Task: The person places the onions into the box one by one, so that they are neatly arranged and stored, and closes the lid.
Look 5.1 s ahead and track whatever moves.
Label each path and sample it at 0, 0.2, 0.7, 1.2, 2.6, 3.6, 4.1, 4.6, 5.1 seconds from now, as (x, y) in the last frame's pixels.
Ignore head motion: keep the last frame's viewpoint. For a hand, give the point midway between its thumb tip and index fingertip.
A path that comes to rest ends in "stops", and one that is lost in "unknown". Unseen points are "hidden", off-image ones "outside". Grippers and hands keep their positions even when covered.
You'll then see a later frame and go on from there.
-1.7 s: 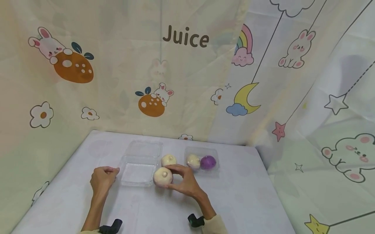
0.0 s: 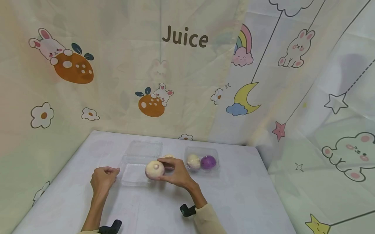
white onion with purple base: (155, 170) (155, 170) (151, 170) (149, 171) (142, 168) (137, 170) (134, 171) stops
right hand: (157, 171) (157, 170) (153, 170) (151, 171) (144, 169) (139, 171) (137, 171) stops

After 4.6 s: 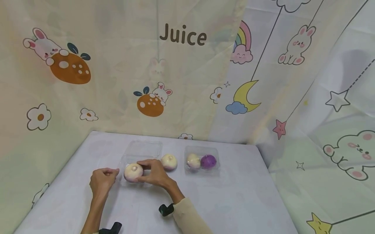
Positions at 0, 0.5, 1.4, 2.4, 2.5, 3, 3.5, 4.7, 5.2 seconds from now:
right hand: (136, 173) (135, 172) (133, 172) (130, 172) (130, 172) (130, 173) (130, 173) (140, 166) (151, 159)

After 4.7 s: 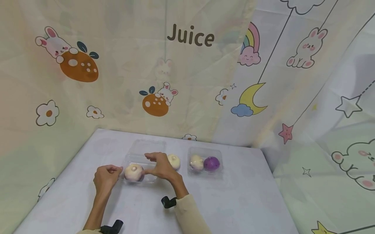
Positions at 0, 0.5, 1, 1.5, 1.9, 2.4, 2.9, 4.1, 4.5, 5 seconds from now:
right hand: (143, 165) (155, 159) (167, 155) (172, 157) (173, 158) (174, 162) (174, 166) (174, 158) stops

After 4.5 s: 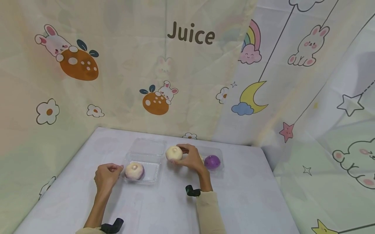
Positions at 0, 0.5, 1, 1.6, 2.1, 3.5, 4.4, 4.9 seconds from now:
pale cream onion: (174, 155) (172, 156) (168, 158) (161, 161) (154, 164) (150, 168) stops
right hand: (175, 155) (172, 155) (168, 158) (162, 162) (155, 165) (151, 169) (149, 170) (149, 174)

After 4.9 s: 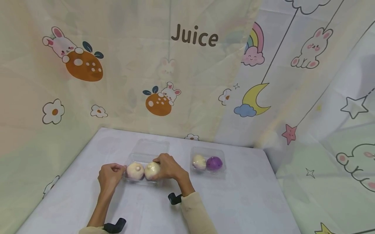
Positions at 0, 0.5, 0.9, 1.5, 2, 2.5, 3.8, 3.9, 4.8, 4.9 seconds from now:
right hand: (152, 174) (151, 176) (152, 178) (153, 178) (153, 162) (169, 148) (171, 146) stops

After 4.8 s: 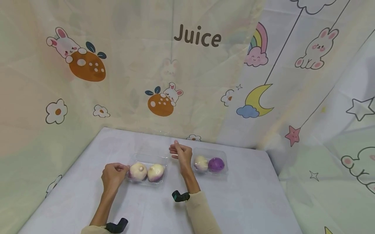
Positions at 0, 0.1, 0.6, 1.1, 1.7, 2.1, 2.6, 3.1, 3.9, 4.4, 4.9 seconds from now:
clear plastic box with hinged lid: (150, 161) (150, 161) (149, 161) (149, 162) (148, 165) (147, 167) stops
right hand: (174, 144) (174, 144) (173, 146) (171, 148) (169, 154) (167, 159) (166, 163) (166, 165) (167, 164) (172, 164) (169, 177)

